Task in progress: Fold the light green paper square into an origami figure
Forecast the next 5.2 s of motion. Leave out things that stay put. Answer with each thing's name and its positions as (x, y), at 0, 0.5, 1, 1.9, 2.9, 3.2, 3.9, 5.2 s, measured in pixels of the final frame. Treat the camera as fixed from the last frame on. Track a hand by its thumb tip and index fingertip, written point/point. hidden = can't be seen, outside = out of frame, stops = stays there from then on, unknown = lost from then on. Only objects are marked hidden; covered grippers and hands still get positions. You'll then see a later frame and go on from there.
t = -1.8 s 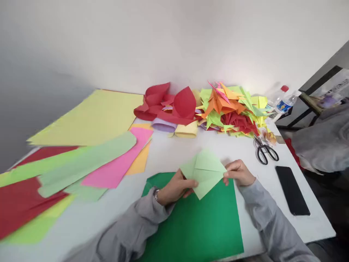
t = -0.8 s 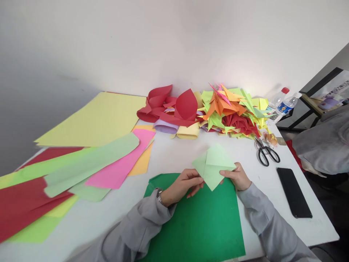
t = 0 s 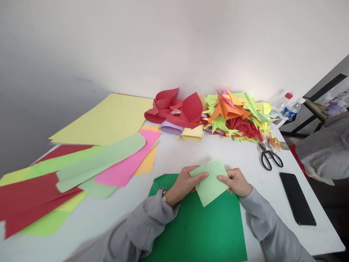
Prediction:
light green folded origami paper: (210, 182) (211, 182) (211, 190) (211, 199) (213, 186) (213, 178) (211, 172) (208, 171)
left hand: (209, 174)/(205, 177) (203, 165)/(201, 177) (209, 174)/(195, 182) (210, 186)/(204, 192) (206, 174)/(200, 179) (206, 176)/(206, 175) (211, 178)/(207, 171) (210, 178)/(210, 167)
right hand: (217, 177)/(224, 186) (217, 177)/(227, 186) (216, 183)/(226, 192) (214, 187)/(224, 190) (228, 173)/(230, 177) (229, 168)/(229, 172) (225, 170)/(228, 174) (224, 173)/(227, 177)

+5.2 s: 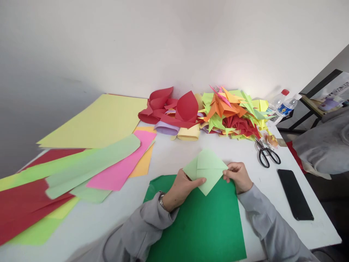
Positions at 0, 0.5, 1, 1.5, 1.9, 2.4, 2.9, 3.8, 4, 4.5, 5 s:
light green folded origami paper: (206, 171) (210, 176) (211, 187) (208, 188) (208, 192) (208, 195) (209, 191) stops
left hand: (207, 178)/(207, 166) (211, 185)/(209, 181) (205, 177)/(203, 181) (206, 182)/(207, 166) (203, 177)/(206, 171) (203, 177)/(203, 181) (202, 173)/(203, 177) (203, 174)/(203, 172) (203, 174)/(203, 174) (201, 173)/(202, 175) (201, 173)/(205, 173)
right hand: (221, 172)/(225, 176) (219, 181)/(221, 180) (224, 173)/(220, 172) (216, 179)/(214, 172) (212, 180)/(216, 179) (215, 179)/(213, 180) (216, 175)/(214, 175) (217, 172)/(214, 173) (218, 172)/(214, 174) (216, 174)/(212, 170) (215, 174)/(213, 175)

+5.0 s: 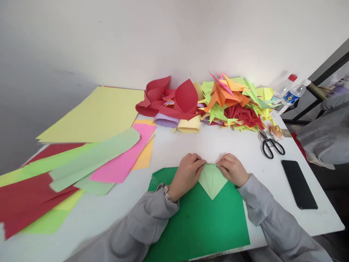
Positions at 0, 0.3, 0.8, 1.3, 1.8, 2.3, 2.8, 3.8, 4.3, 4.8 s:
left hand: (203, 164)/(207, 165) (203, 164)/(206, 167) (211, 176)/(215, 167) (220, 188)/(217, 172) (220, 188)/(216, 172) (220, 188)/(214, 173) (220, 188)/(220, 171) (220, 189)/(217, 169) (220, 189)/(215, 171) (220, 189)/(215, 173)
right hand: (217, 165)/(215, 167) (218, 165)/(214, 163) (219, 164)/(215, 164) (220, 166)/(211, 163) (217, 170)/(209, 167) (217, 171)/(215, 165) (221, 170)/(219, 159) (222, 170)/(220, 165) stops

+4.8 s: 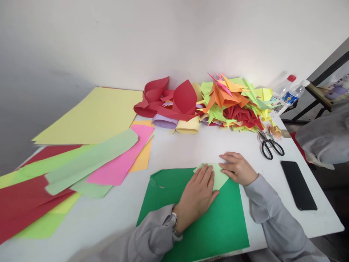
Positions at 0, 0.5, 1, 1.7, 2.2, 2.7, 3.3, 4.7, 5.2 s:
left hand: (219, 190)/(214, 174) (219, 189)/(215, 175) (219, 189)/(217, 168) (219, 190)/(217, 171) (221, 189)/(218, 169) (221, 192)/(215, 170) (223, 195)/(218, 169) (210, 171)/(211, 163) (211, 174)/(209, 163)

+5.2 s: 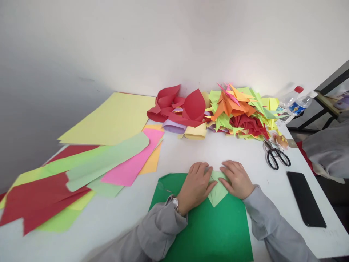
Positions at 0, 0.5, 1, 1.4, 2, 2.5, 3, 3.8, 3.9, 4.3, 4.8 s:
light green folded origami paper: (217, 188) (218, 190) (214, 194) (214, 198) (214, 202) (214, 207) (213, 209) (214, 204) stops
left hand: (216, 181)/(214, 170) (215, 182)/(214, 175) (219, 182)/(217, 183) (218, 180)/(217, 188) (217, 182)/(215, 191) (218, 186)/(213, 193) (217, 187)/(212, 194) (219, 187)/(207, 191) (220, 188)/(210, 192) (221, 188)/(215, 192) (219, 186)/(208, 189)
right hand: (221, 179)/(219, 170) (221, 178)/(218, 171) (219, 181)/(218, 183) (219, 182)/(219, 186) (217, 185)/(219, 188) (216, 188)/(221, 192) (216, 190)/(220, 194) (218, 188)/(229, 191) (219, 189)/(224, 191) (216, 189)/(221, 191) (218, 188)/(227, 190)

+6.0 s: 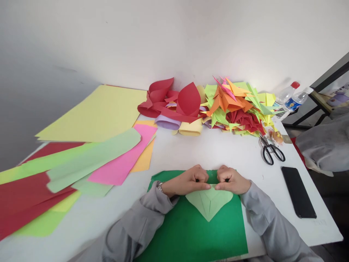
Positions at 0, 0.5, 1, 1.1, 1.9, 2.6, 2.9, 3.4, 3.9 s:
left hand: (214, 187)/(194, 183) (213, 190)/(194, 185) (216, 187)/(207, 190) (215, 186)/(209, 191) (213, 186)/(202, 191) (214, 185)/(204, 191) (216, 185)/(203, 192) (212, 186)/(199, 188) (210, 182)/(195, 184)
right hand: (215, 189)/(229, 185) (214, 193)/(227, 187) (212, 186)/(215, 190) (212, 186)/(216, 191) (216, 189)/(223, 193) (216, 188)/(224, 191) (212, 189)/(218, 192) (218, 186)/(223, 190) (219, 183)/(234, 182)

